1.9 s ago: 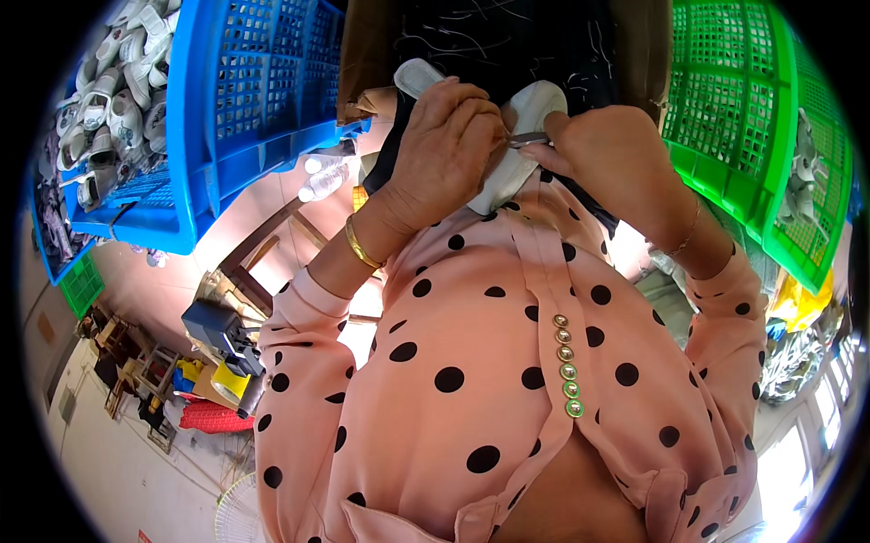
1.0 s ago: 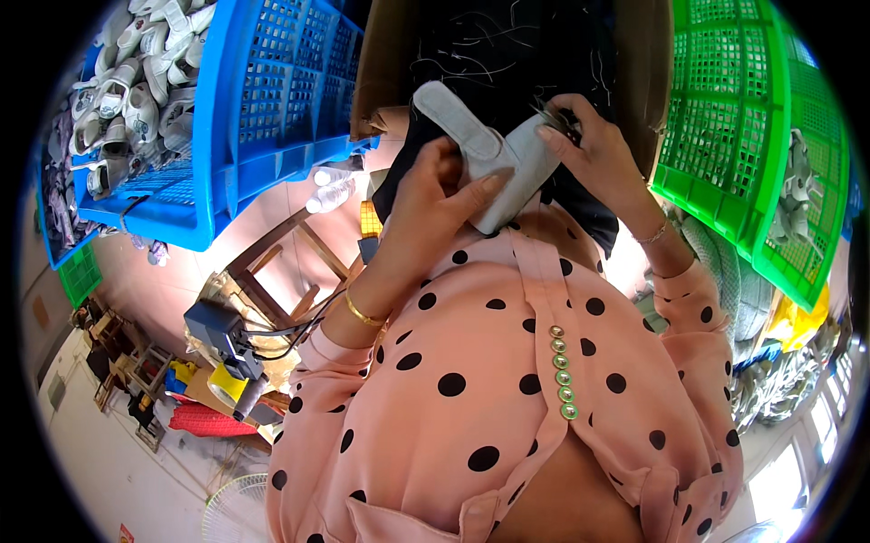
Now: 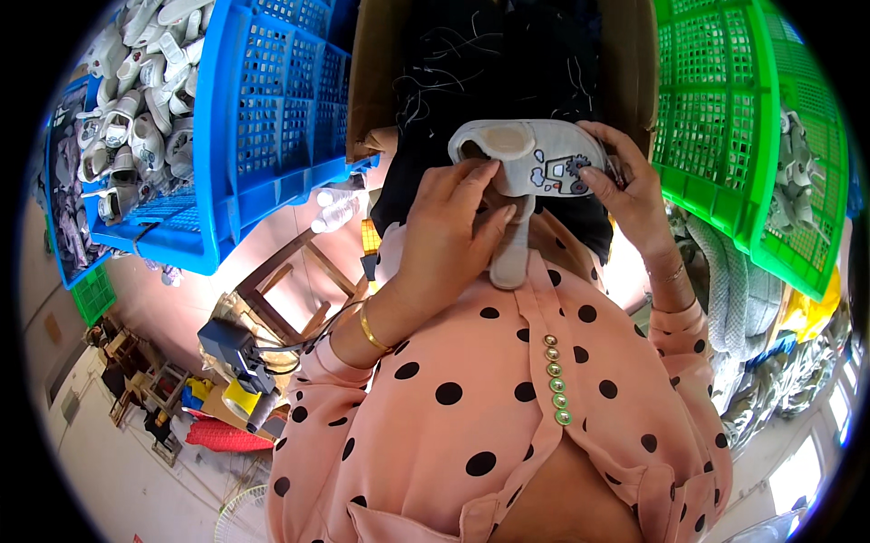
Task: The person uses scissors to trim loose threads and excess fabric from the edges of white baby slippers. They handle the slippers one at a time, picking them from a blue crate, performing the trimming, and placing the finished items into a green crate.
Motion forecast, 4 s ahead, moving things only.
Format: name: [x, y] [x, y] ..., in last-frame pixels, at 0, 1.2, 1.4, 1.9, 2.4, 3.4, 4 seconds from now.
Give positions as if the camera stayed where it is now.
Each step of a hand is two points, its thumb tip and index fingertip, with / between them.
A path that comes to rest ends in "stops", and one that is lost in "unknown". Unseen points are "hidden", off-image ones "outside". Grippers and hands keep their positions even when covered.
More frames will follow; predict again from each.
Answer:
small metal thread snips: [614, 166] [602, 179] [607, 194] [564, 188] [543, 207] [531, 203] [561, 182]
white baby slipper with tractor print: [527, 157] [529, 187] [530, 190] [505, 236] stops
left hand: [505, 210]/[495, 168] [487, 197]/[502, 174] [501, 192]/[510, 176] [503, 203]/[508, 197] [487, 203]/[496, 200] [490, 204]/[500, 201] [490, 205]/[501, 206]
right hand: [579, 171]/[582, 128] [590, 192]/[587, 149] [578, 197]/[580, 158] [530, 202]/[531, 196] [528, 229]/[567, 208] [520, 219]/[557, 206] [539, 184]/[543, 180]

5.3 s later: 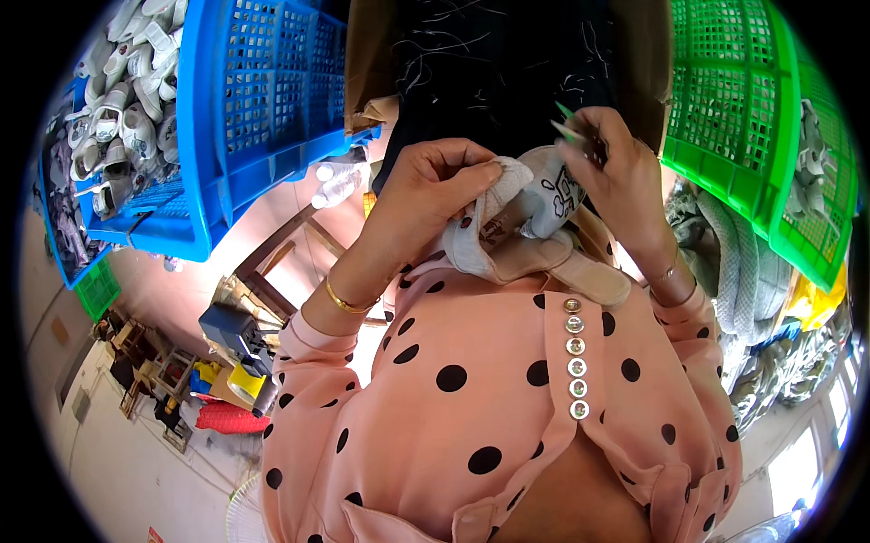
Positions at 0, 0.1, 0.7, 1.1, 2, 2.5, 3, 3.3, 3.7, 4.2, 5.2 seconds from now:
small metal thread snips: [580, 134] [561, 168] [557, 174] [557, 173] [560, 173] [552, 173] [545, 174] [545, 171] [556, 166] [597, 93] [586, 145]
white baby slipper with tractor print: [517, 213] [512, 216] [510, 221] [510, 220] [512, 227] [514, 227] [514, 230] [513, 229] [514, 229] [536, 131] [534, 134]
left hand: [496, 171]/[503, 171] [494, 170]/[504, 167] [490, 174]/[504, 166] [490, 172]/[506, 165] [490, 176]/[507, 172] [492, 179]/[514, 170] [490, 178]/[511, 170] [494, 177]/[512, 173] [506, 178]/[521, 171] [426, 68]/[415, 47] [534, 156]/[534, 138]
right hand: [551, 153]/[572, 131] [540, 189]/[573, 155] [538, 191]/[577, 171] [538, 190]/[575, 171] [551, 200]/[587, 175] [544, 193]/[580, 178] [546, 193]/[591, 180] [546, 183]/[579, 171] [535, 190]/[548, 176] [572, 103]/[592, 108] [564, 144]/[569, 149]

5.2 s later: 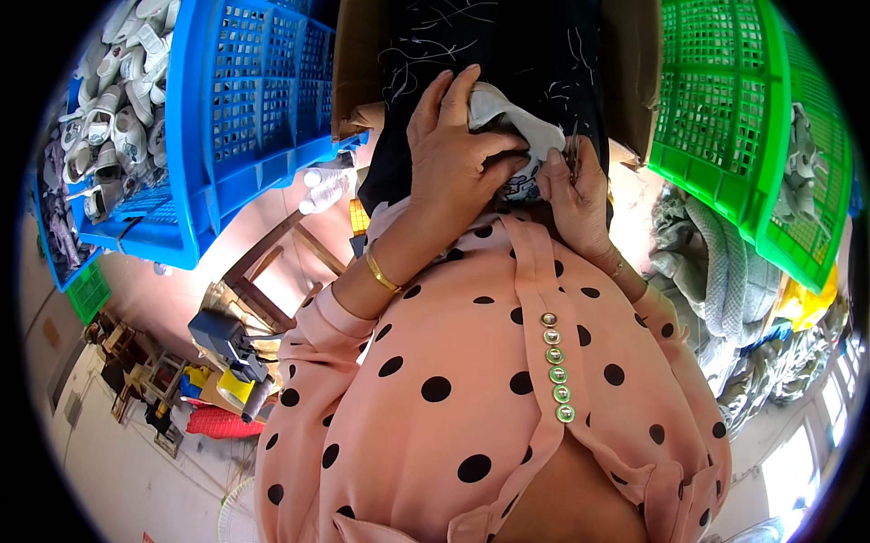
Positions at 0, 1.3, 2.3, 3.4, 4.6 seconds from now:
small metal thread snips: [571, 153] [588, 123] [590, 121] [574, 110] [581, 109]
white baby slipper with tractor print: [518, 143] [524, 154] [533, 176] stops
left hand: [518, 165]/[518, 147] [481, 136]/[493, 112] [532, 134]/[548, 122] [526, 143]/[540, 123] [545, 137]/[545, 127]
right hand: [549, 152]/[553, 157] [574, 124]/[584, 128] [588, 132]/[601, 143] [573, 126]/[584, 138] [575, 118]/[585, 130]

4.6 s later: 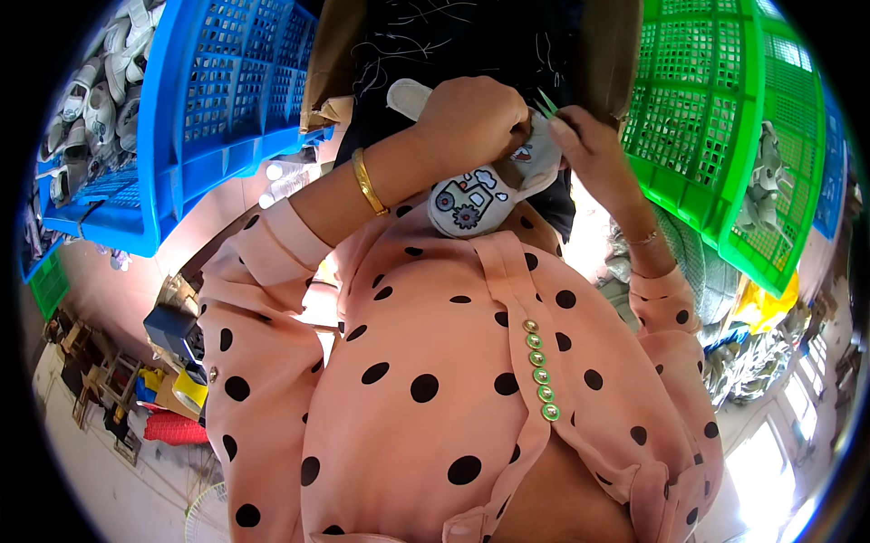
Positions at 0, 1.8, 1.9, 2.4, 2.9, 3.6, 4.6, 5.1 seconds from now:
small metal thread snips: [555, 114] [577, 154] [590, 149] [649, 109] [585, 134] [624, 89] [788, 143] [579, 71]
white baby slipper with tractor print: [498, 176] [509, 175] [523, 154] [492, 87] [490, 73] [510, 75] hidden hidden
left hand: [516, 138]/[517, 129] [448, 52]/[441, 28] [426, 32]/outside [503, 145]/[505, 108] [515, 119]/[513, 85] [491, 145]/[510, 111] [95, 106]/[100, 83] [226, 77]/[227, 62]
right hand: [548, 122]/[555, 135] [555, 168]/[552, 174] [570, 161]/[568, 161] [595, 106]/[599, 83] [541, 138]/[553, 75] [628, 100]/[571, 65] [804, 149]/[780, 98] [568, 70]/[551, 71]

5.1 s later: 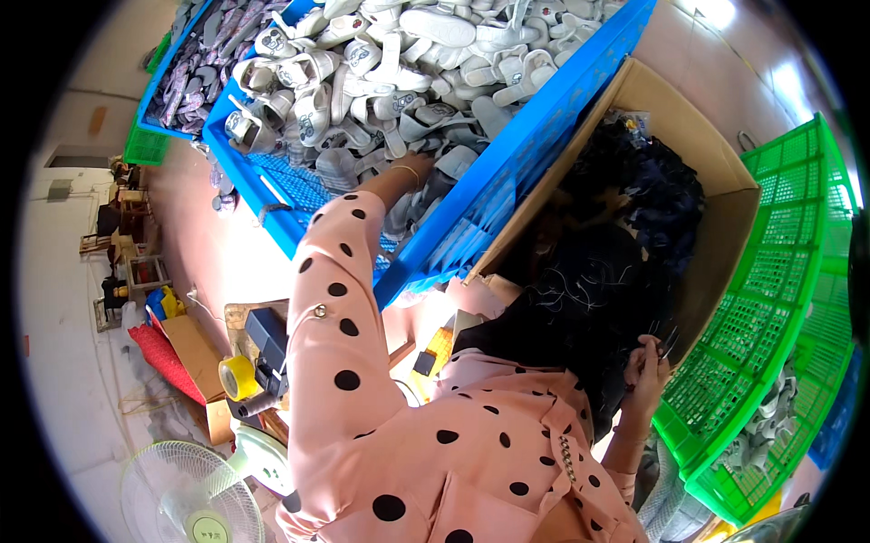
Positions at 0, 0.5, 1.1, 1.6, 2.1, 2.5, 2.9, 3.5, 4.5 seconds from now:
small metal thread snips: [658, 345] [653, 341] [596, 395] [632, 383] [608, 397] [610, 383] [606, 371] [635, 380] [623, 389]
white baby slipper with tractor print: hidden [435, 125] [562, 404] [591, 381] [586, 390] [592, 390] [591, 391] [595, 387] [579, 391]
left hand: [423, 176]/[429, 162] [430, 128]/[422, 130] [588, 367]/[603, 352] outside [596, 371]/[605, 359] [609, 359]/[603, 356] [612, 360]/[608, 355] [581, 399]/[613, 361] [603, 354]/[604, 356]
right hand: [652, 342]/[642, 337] [637, 337]/[629, 337] [568, 413]/[586, 386] [612, 380]/[609, 401] [591, 393]/[580, 393] [604, 389]/[617, 392] [602, 381]/[615, 385] [609, 391]/[632, 360] [600, 388]/[613, 377]

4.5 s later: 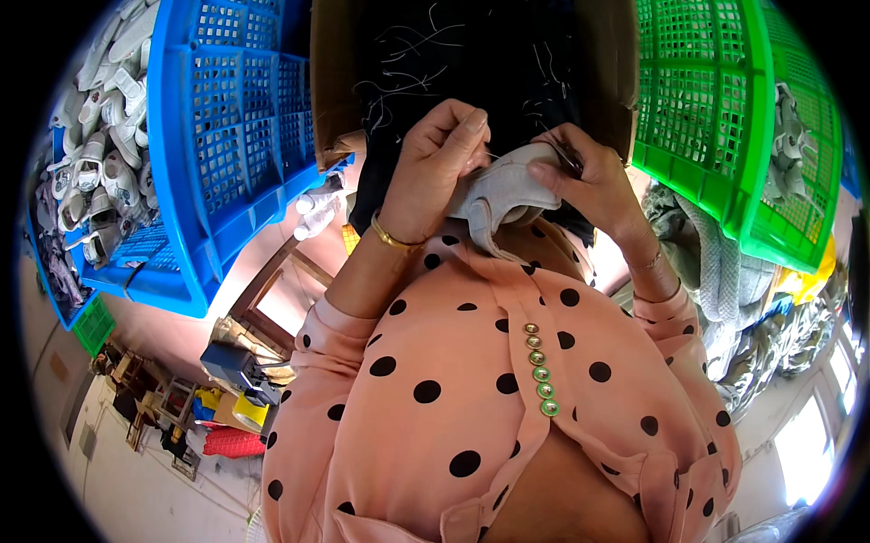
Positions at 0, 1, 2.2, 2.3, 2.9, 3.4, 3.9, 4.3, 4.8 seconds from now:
small metal thread snips: [567, 153] [561, 159] [562, 180] [565, 173] [535, 167] [555, 122] [547, 192] stops
white baby slipper with tractor print: [508, 190] [505, 194] [522, 205] [523, 206] [517, 214] [501, 182] [480, 251] [485, 245] [489, 242]
left hand: [483, 125]/[491, 127] [489, 170]/[482, 174] [523, 155]/[509, 187] [522, 147]/[515, 183] [512, 153]/[509, 172] [460, 182]/[464, 172] [485, 175]/[487, 194] [459, 179]/[439, 146] [493, 172]/[494, 164]
right hand: [531, 170]/[544, 148] [529, 178]/[540, 149] [536, 194]/[559, 161] [548, 191]/[572, 165] [540, 181]/[574, 173] [540, 139]/[567, 136] [512, 210]/[509, 192] [515, 210]/[525, 208] [516, 211]/[513, 200]

